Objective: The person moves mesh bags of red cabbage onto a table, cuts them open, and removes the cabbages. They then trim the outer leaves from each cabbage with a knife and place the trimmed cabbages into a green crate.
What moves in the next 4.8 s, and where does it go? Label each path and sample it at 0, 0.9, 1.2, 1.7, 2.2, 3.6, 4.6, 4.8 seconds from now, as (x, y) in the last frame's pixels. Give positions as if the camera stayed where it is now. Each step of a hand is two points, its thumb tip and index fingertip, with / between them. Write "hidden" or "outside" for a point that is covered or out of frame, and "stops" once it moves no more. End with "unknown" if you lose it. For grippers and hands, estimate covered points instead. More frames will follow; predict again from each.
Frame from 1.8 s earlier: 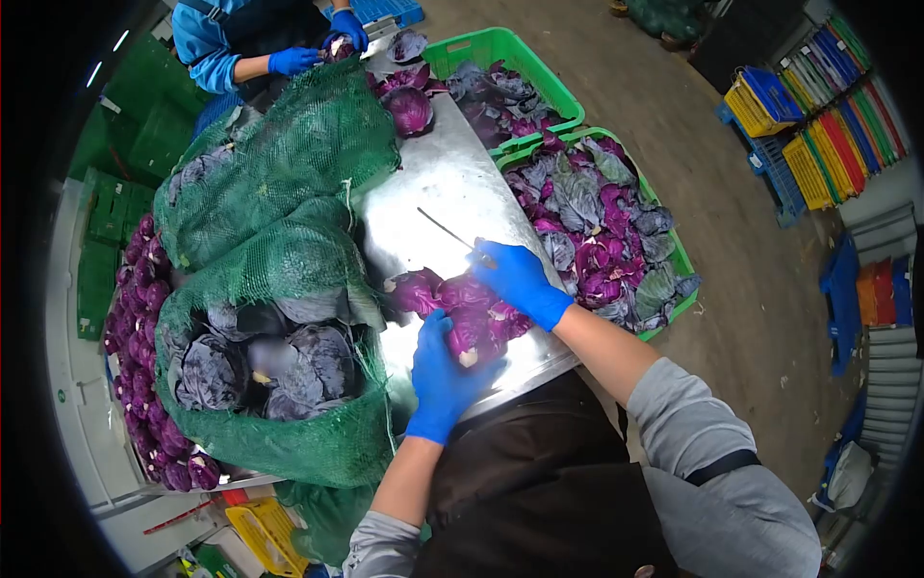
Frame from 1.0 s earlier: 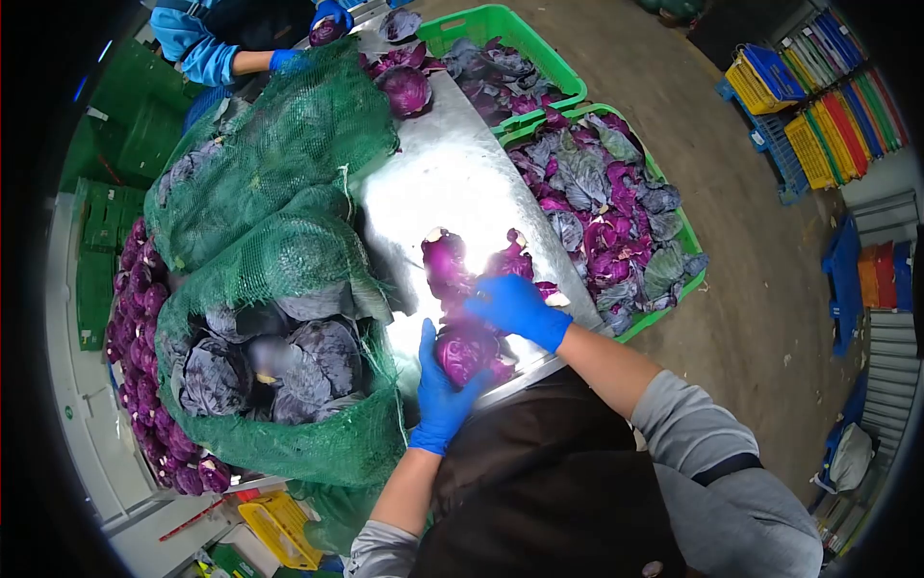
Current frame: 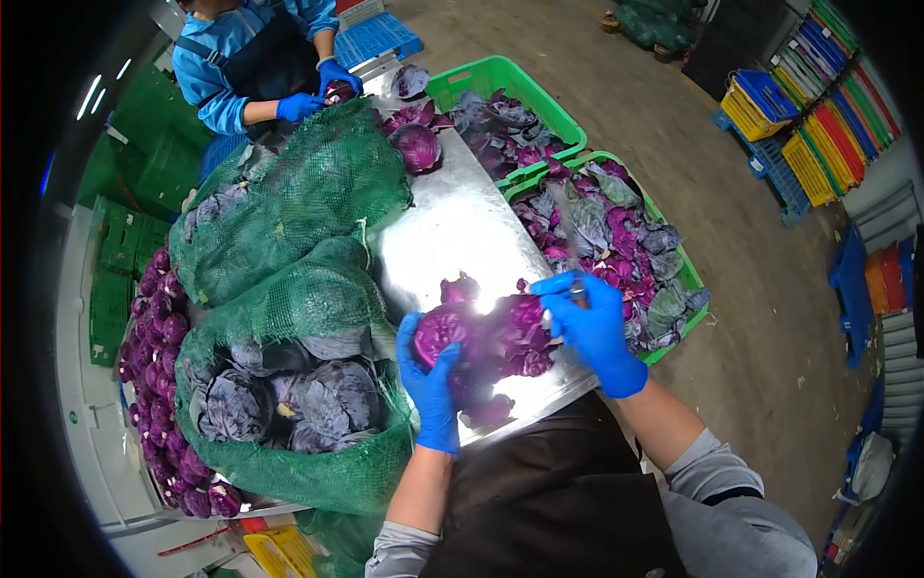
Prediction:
knife: (572, 260) (510, 411) (509, 397) (507, 377) (506, 360) hidden (456, 335) (537, 287)
red cabbage: (443, 338) (417, 377) (400, 396) (203, 475) (157, 455) hidden hidden hidden
red cabbage: (335, 403) (335, 403) (335, 403) (335, 403) (335, 403) (343, 404) (475, 340) (479, 334)
bunch of loose purple cabbage leaves: (508, 332) (502, 335) (517, 282) (565, 223) hidden hidden hidden hidden
left hand: (458, 347)/(416, 316) (370, 388)/(408, 348) (362, 400)/(406, 358) (189, 498)/(181, 462) (154, 480)/(151, 459) (322, 400)/(303, 382) (478, 378)/(420, 346) (479, 343)/(442, 301)
right hand: (544, 302)/(537, 292) (471, 377)/(465, 390) (499, 331)/(497, 335) (554, 268)/(550, 270) (495, 327)/(497, 328) (357, 410)/(375, 368) (497, 361)/(470, 319) (520, 296)/(520, 270)

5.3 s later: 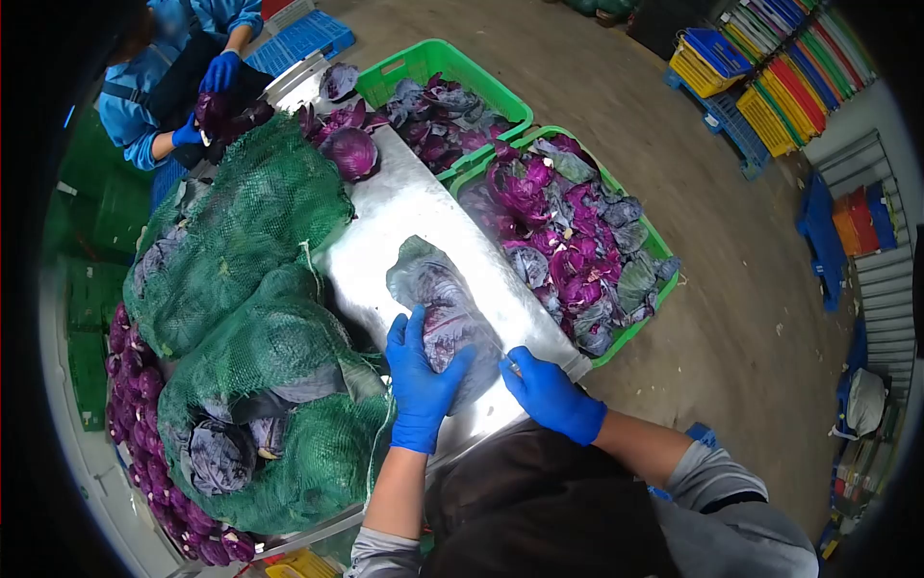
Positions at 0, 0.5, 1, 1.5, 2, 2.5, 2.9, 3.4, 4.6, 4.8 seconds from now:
knife: (510, 367) (523, 345) (535, 324) (546, 306) (528, 293) (510, 281) (496, 272) hidden (473, 267) (450, 308)
red cabbage: (455, 341) (455, 333) (462, 348) (463, 362) (471, 375) (461, 367) (473, 376) (460, 354) (461, 350) (468, 347)
left hand: (465, 354)/(420, 312) (470, 335)/(417, 298) (468, 343)/(416, 311) (475, 376)/(424, 340) (472, 388)/(424, 346) (491, 377)/(428, 343) (486, 417)/(435, 345) (499, 382)/(419, 341) (457, 395)/(421, 323) (483, 372)/(416, 327)
right hand: (505, 375)/(511, 363) (502, 350)/(506, 346) (507, 351)/(502, 336) (538, 333)/(537, 306) (506, 332)/(510, 284) (459, 361)/(456, 333) (502, 305)/(515, 290) (473, 350)/(474, 321) (497, 307)/(514, 280) (472, 345)/(465, 302)

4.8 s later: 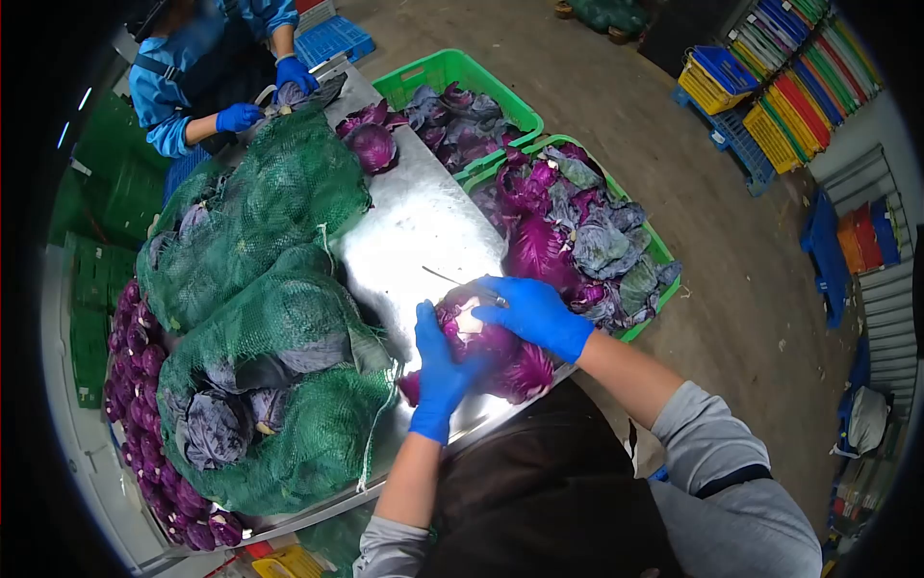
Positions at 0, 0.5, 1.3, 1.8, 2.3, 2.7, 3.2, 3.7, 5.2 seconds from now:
knife: (459, 283) (448, 282) (430, 280) (444, 269) (463, 261) (487, 293) (479, 271) (471, 248) hidden
red cabbage: (474, 325) (472, 323) (468, 321) (475, 331) (479, 322) (492, 305) (503, 308) (483, 329) (466, 320)
left hand: (486, 349)/(425, 303) (501, 348)/(423, 308) (495, 343)/(423, 304) (478, 368)/(448, 295) (508, 351)/(440, 291) (519, 323)/(458, 279) (524, 336)/(456, 285) (483, 366)/(450, 290) (477, 349)/(434, 296)
right hand: (478, 317)/(473, 279) (486, 292)/(497, 289) (454, 309)/(451, 268) (459, 299)/(450, 265) (478, 282)/(491, 242) (504, 314)/(517, 272) (518, 291)/(531, 279) (497, 283)/(498, 243) (472, 259)/(484, 258)

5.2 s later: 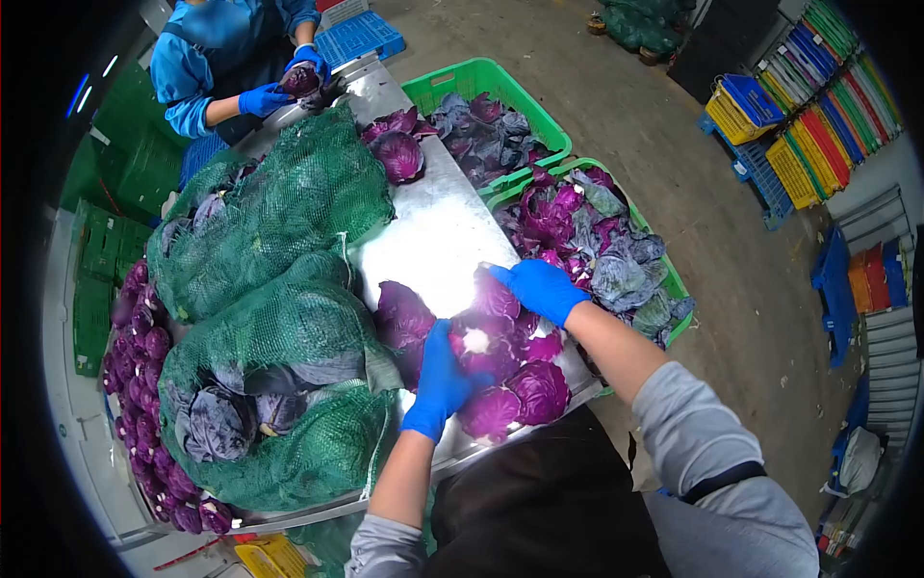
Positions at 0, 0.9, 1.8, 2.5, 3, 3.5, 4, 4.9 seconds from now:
knife: hidden hidden hidden (447, 307) (427, 310) (427, 307) (427, 302) (427, 299)
left hand: (491, 376)/(452, 320) (489, 384)/(448, 336) (492, 363)/(431, 328) stops
right hand: (494, 287)/(505, 285) (496, 343)/(497, 327) (508, 360)/(530, 353) (470, 334)/(461, 300) (443, 332)/(440, 307) (441, 331)/(444, 306) stops

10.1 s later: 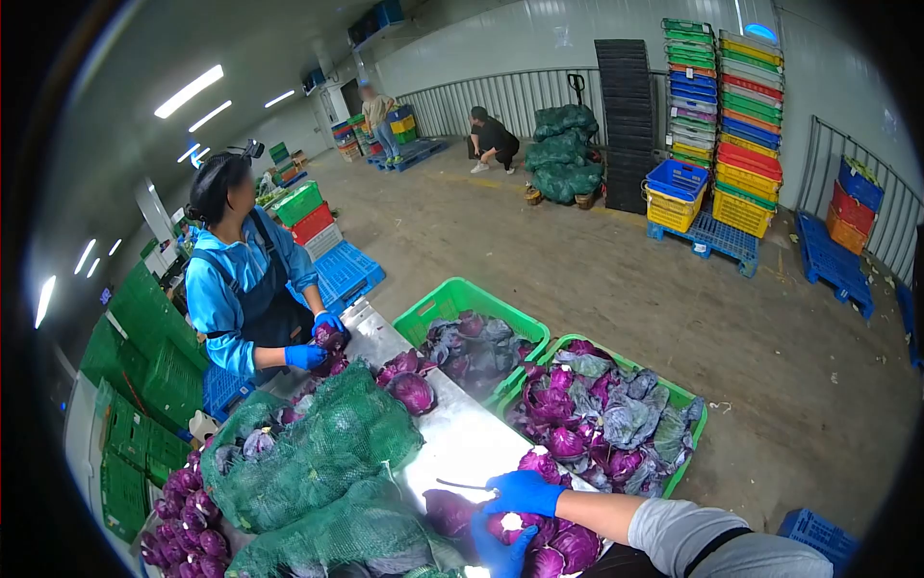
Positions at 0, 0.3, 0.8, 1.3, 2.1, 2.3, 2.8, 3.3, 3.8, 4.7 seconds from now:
knife: (469, 487) (470, 487) (470, 486) (469, 486) (469, 486) (469, 487) (470, 487) (470, 486) (469, 488) (462, 520)
left hand: (529, 529)/(481, 516) (529, 530)/(483, 516) (529, 530)/(482, 516) (528, 529)/(482, 515) (528, 531)/(481, 516) (528, 530)/(479, 517) (529, 530)/(480, 516) (525, 529)/(484, 516) (521, 520)/(486, 507) (537, 555)/(493, 538)
right hand: (485, 512)/(490, 490) (486, 512)/(489, 490) (487, 511)/(489, 489) (487, 512)/(488, 489) (486, 512)/(489, 490) (486, 512)/(489, 490) (487, 512)/(491, 491) (489, 512)/(491, 490) (488, 513)/(490, 491) (486, 534)/(486, 514)

